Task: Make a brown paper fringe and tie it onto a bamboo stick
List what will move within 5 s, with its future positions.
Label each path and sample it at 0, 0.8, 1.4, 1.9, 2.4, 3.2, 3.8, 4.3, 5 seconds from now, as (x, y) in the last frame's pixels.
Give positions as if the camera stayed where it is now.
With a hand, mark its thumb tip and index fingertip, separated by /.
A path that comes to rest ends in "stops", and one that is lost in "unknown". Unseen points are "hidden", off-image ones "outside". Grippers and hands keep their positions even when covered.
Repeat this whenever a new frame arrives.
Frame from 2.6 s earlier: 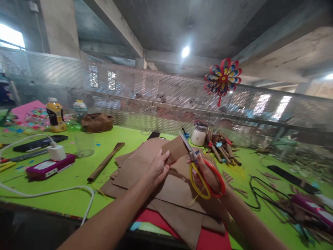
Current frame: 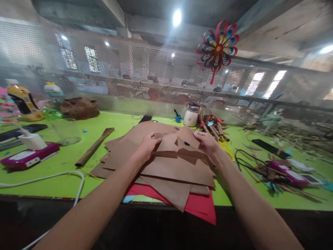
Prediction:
small brown paper piece: hidden (169, 156) (165, 151) (172, 146) (166, 142) (163, 139) (166, 140) (169, 146) (172, 148)
small brown paper piece: (188, 136) (188, 138) (179, 142) hidden hidden hidden hidden hidden hidden
right hand: (194, 134)/(193, 134) (192, 135)/(193, 135) (183, 142)/(184, 145) (185, 138)/(181, 140) (174, 156)/(170, 152) (185, 149)/(184, 151) (192, 150)/(192, 150) (182, 146)/(181, 146) (178, 142)/(178, 141)

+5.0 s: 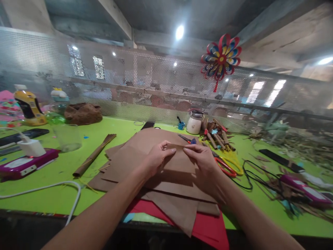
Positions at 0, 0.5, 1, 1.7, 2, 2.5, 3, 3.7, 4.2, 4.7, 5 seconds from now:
small brown paper piece: (178, 158) (181, 162) (178, 164) (180, 165) (180, 165) (183, 166) (182, 168) (184, 168) (185, 167) (186, 163) (187, 162)
right hand: (185, 151)/(184, 150) (186, 154)/(185, 149) (184, 158)/(183, 154) (187, 156)/(185, 151) (190, 154)/(187, 150) (193, 154)/(189, 150) (186, 154)/(187, 156) (187, 154)/(189, 155) (191, 149)/(190, 150) (188, 151)/(190, 153) (188, 151)/(190, 152)

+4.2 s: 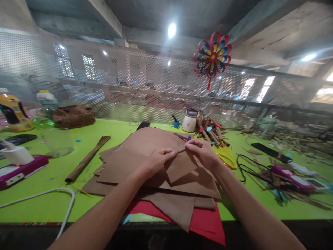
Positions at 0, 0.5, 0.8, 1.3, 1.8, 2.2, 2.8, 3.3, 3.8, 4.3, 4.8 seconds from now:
left hand: (179, 154)/(177, 161) (176, 154)/(177, 155) (177, 152)/(175, 162) (179, 154)/(172, 163) (178, 154)/(178, 159) (180, 155)/(178, 160) (178, 155)/(174, 160) (179, 157)/(174, 163) (179, 158)/(174, 164) (172, 146)/(173, 156) (179, 157)/(173, 161)
right hand: (186, 147)/(185, 149) (183, 150)/(185, 151) (183, 149)/(185, 150) (186, 151)/(187, 151) (180, 153)/(182, 153) (181, 152)/(183, 154) (184, 148)/(181, 153) (180, 154)/(182, 156) (184, 150)/(186, 156) (186, 147)/(188, 153) (183, 154)/(183, 154)

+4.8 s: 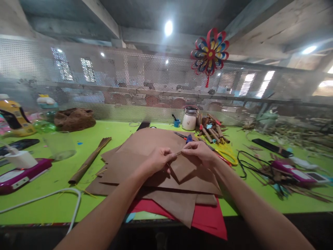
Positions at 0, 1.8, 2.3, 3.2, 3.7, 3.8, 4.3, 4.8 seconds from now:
small brown paper piece: (182, 166) (178, 164) (175, 173) (174, 175) (176, 172) stops
left hand: (179, 156)/(173, 160) (176, 150)/(176, 154) (175, 163)/(172, 165) (172, 168)/(173, 168) (169, 166)/(169, 169) (170, 166)/(168, 170) (168, 167)/(168, 169) (178, 163)/(170, 171)
right hand: (183, 153)/(183, 152) (184, 155)/(180, 159) (178, 167)/(179, 168) (179, 170)/(182, 177) (181, 171)/(184, 172) (181, 170)/(184, 172) (184, 172)/(184, 172) (186, 171)/(186, 172)

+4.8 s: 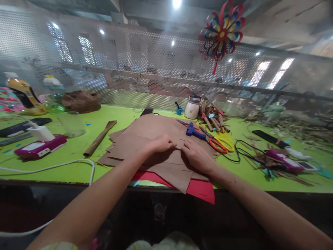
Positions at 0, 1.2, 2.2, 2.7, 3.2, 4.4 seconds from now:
small brown paper piece: (176, 154) (172, 150) (173, 149) (174, 148) (174, 146) (175, 149)
left hand: (177, 145)/(169, 152) (170, 141)/(169, 145) (170, 141)/(169, 145) (173, 143)/(170, 147) (170, 139)/(167, 143) (170, 139)/(165, 144)
right hand: (184, 152)/(183, 153) (175, 141)/(175, 143) unknown

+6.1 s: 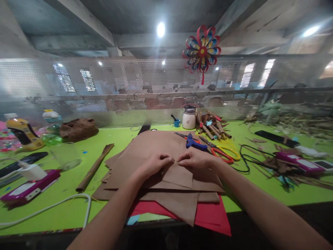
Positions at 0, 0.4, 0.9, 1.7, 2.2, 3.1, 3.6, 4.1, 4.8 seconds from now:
small brown paper piece: (178, 173) (176, 172) (177, 173) (177, 167) stops
right hand: (179, 166)/(180, 170) (182, 166)/(181, 170) (182, 167)/(180, 171) (185, 170)/(190, 172) (185, 167)/(186, 170) (180, 164)/(180, 167) (183, 165)/(183, 167) (184, 166)/(182, 168) (180, 167)/(183, 172)

